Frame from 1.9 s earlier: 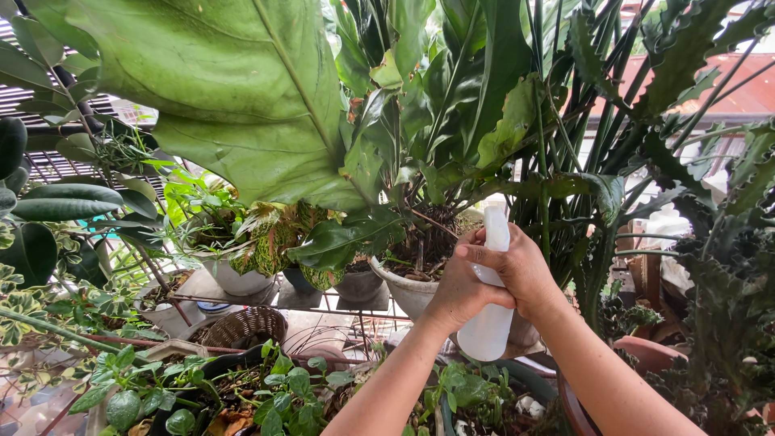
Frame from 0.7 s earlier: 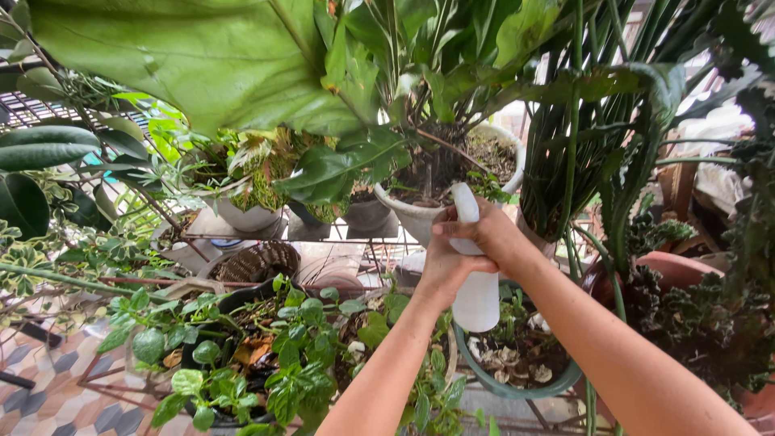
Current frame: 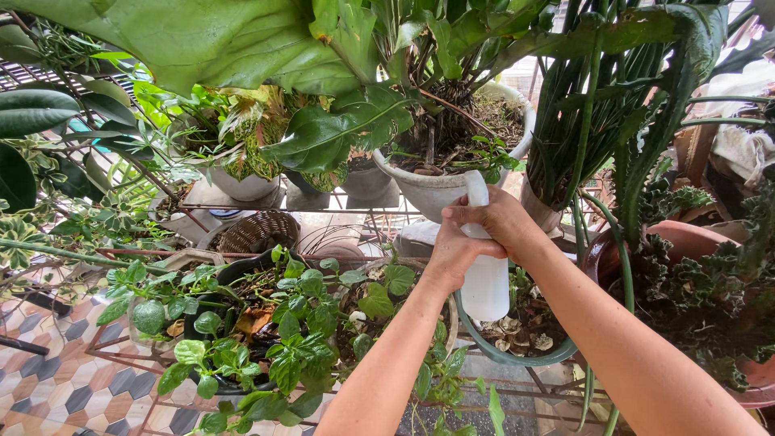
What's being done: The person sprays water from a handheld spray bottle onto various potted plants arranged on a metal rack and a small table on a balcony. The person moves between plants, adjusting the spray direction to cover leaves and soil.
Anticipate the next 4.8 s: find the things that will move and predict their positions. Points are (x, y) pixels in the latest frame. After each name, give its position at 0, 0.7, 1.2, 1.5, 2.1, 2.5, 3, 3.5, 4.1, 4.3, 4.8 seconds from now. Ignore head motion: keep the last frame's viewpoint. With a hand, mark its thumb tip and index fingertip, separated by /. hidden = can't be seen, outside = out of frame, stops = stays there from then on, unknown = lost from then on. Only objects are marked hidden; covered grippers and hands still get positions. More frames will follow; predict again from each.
white plastic spray bottle: (484, 264) (495, 240) (480, 212) (475, 194) (482, 159) (480, 156) (480, 173) (488, 177) (492, 180) (492, 177) (461, 187)
left hand: (502, 254)/(474, 197) (514, 237)/(499, 181) (498, 199)/(478, 165) (491, 184)/(483, 156) (495, 145)/(493, 125) (493, 144)/(487, 119) (497, 162)/(487, 133) (506, 165)/(495, 136) (508, 168)/(503, 142) (508, 164)/(495, 133) (474, 169)/(461, 146)
right hand: (450, 214)/(460, 206) (470, 190)/(484, 183) (457, 163)/(469, 161) (455, 149)/(467, 146) (455, 113)/(468, 112) (453, 109)/(467, 109) (466, 120)/(474, 130) (476, 126)/(484, 129) (479, 129)/(491, 132) (474, 129)/(484, 130) (435, 143)/(450, 144)

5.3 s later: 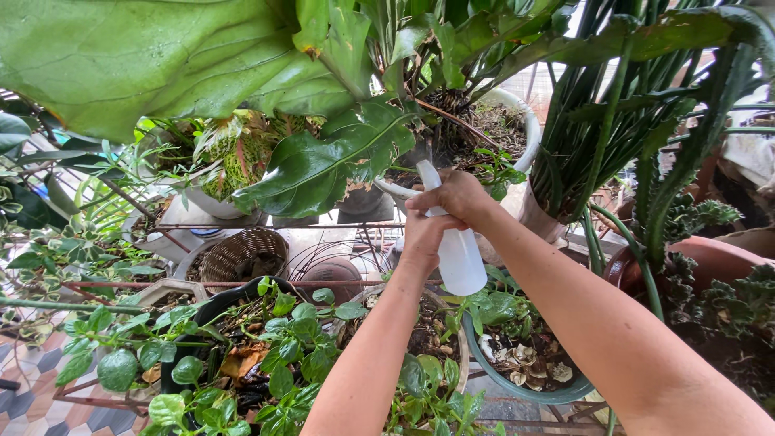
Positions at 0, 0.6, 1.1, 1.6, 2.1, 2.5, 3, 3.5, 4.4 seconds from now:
white plastic spray bottle: (453, 241) (540, 262) (612, 290) (622, 299) (634, 275) (654, 270) (625, 281) (607, 300) (622, 311)
left hand: (465, 227)/(449, 194) (563, 260)/(555, 221) (643, 294)/(635, 223) (656, 268)/(639, 228) (664, 226)/(641, 200) (747, 214)/(681, 215) (702, 220)/(655, 223) (673, 241)/(625, 247) (696, 259)/(644, 258)
right hand: (413, 205)/(425, 192) (528, 205)/(545, 198) (599, 237)/(605, 222) (636, 251)/(640, 220) (702, 282)/(638, 267) (704, 282)/(654, 265) (668, 292)/(628, 279) (645, 307)/(610, 298) (655, 319)/(621, 305)

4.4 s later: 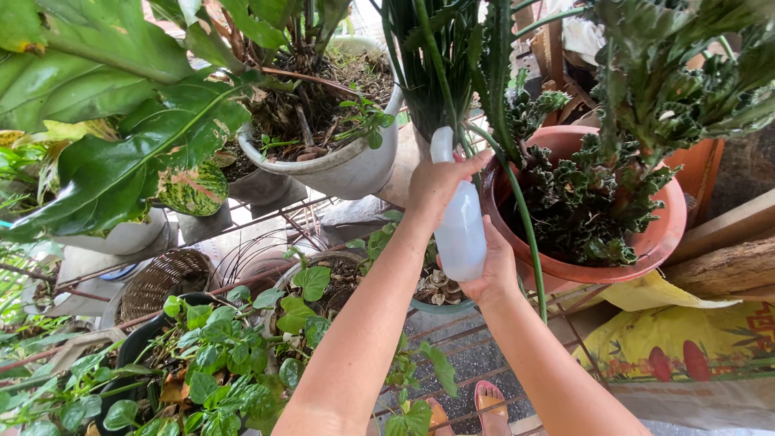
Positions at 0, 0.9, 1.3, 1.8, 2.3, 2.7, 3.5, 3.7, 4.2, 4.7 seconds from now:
white plastic spray bottle: (458, 218) (492, 233) (535, 228) (605, 237) (744, 222) outside outside outside outside outside
left hand: (488, 155)/(462, 166) (546, 169)/(513, 181) (559, 248)/(563, 188) (625, 300)/(617, 203) outside/(722, 142) outside outside outside outside outside
right hand: (487, 217)/(465, 213) (521, 239)/(500, 230) (542, 244)/(515, 232) (613, 224)/(629, 187) (710, 158)/(736, 134) (756, 100)/(767, 83) outside outside outside outside

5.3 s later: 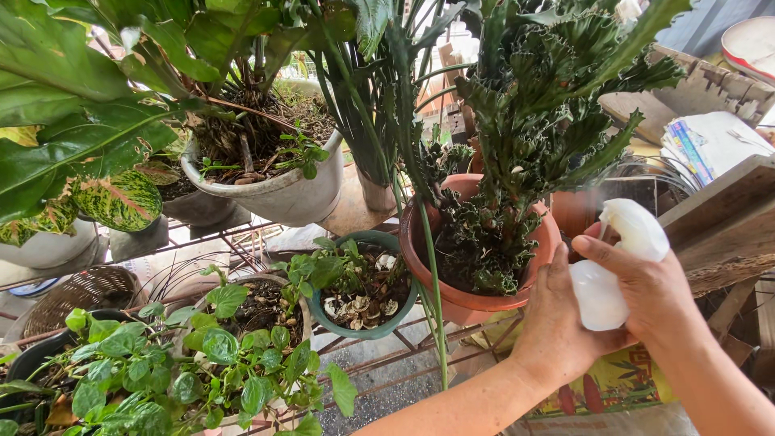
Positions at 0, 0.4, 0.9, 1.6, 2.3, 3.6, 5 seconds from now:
white plastic spray bottle: (602, 285) (562, 316) (530, 350) (510, 362) (516, 293) (612, 265) (565, 213)
left hand: (647, 340)/(562, 241) (592, 371)/(536, 268) (559, 401)/(514, 304) (539, 405)/(500, 317) (568, 331)/(536, 215) (454, 88)/(462, 113) outside
right hand: (584, 243)/(594, 221) (542, 277)/(550, 259) (513, 313)/(521, 297) (487, 325)/(499, 313) (512, 237)/(530, 212) (570, 182)/(585, 176) (558, 115)/(581, 86)

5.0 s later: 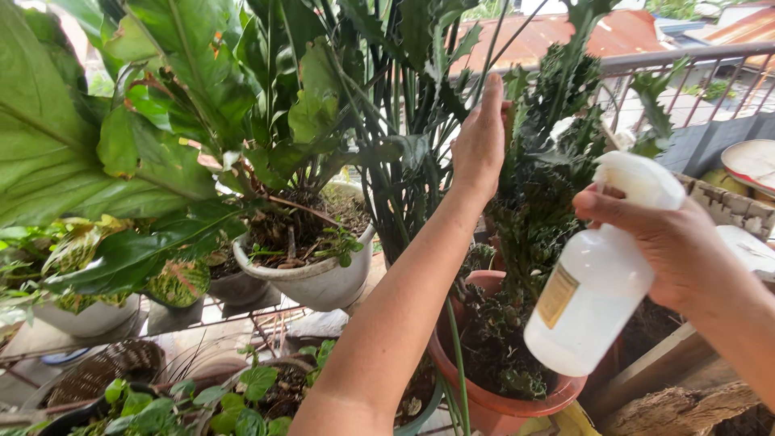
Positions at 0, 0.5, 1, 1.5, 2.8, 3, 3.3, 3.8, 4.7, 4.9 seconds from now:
white plastic spray bottle: (596, 279) (670, 314) (685, 328) (681, 296) (584, 397) (582, 425) outside outside outside outside
left hand: (494, 81)/(511, 109) (496, 79)/(515, 98) (509, 70)/(506, 72) (511, 104)/(508, 101) (473, 235)/(491, 241) (482, 253)/(508, 268) (486, 277)/(498, 286) (495, 350)/(506, 326) (507, 344)/(509, 316) (507, 338)/(519, 323)
right hand: (583, 204)/(595, 182) (666, 240)/(665, 237) (669, 249)/(674, 248) (675, 261)/(678, 257) (573, 328)/(578, 318) (562, 353)/(568, 340) (545, 371)/(551, 357) (540, 381)/(549, 367) (541, 373)/(548, 368) (544, 375)/(550, 368)

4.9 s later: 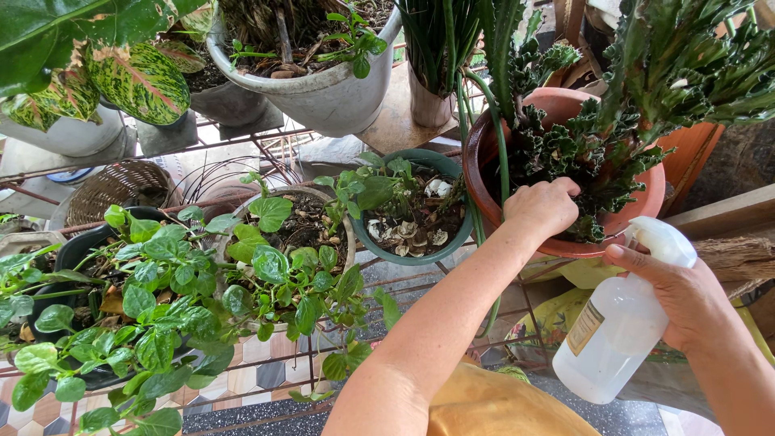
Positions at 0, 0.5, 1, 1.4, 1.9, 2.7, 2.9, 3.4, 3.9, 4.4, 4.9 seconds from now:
white plastic spray bottle: (618, 322) (610, 322) (612, 315) (621, 322) (611, 314) (597, 312) (597, 308) (606, 317) (602, 312) (591, 293) (561, 278)
left hand: (560, 206)/(575, 189) (565, 198)/(563, 193) (535, 168)/(530, 170) (523, 173)/(517, 169) (564, 196)/(573, 188) (565, 196)/(579, 182) (569, 203)/(586, 189) (561, 165)/(578, 159) (548, 165)/(549, 145) (537, 205)/(535, 179) (540, 215)/(532, 183)
right hand: (612, 249)/(616, 241) (594, 253)/(604, 242) (602, 244)/(613, 232) (623, 249)/(629, 240) (602, 247)/(610, 235) (586, 242)/(599, 229) (590, 240)/(599, 225) (593, 247)/(607, 239) (596, 247)/(613, 233) (596, 234)/(618, 217) (557, 223)/(577, 207)

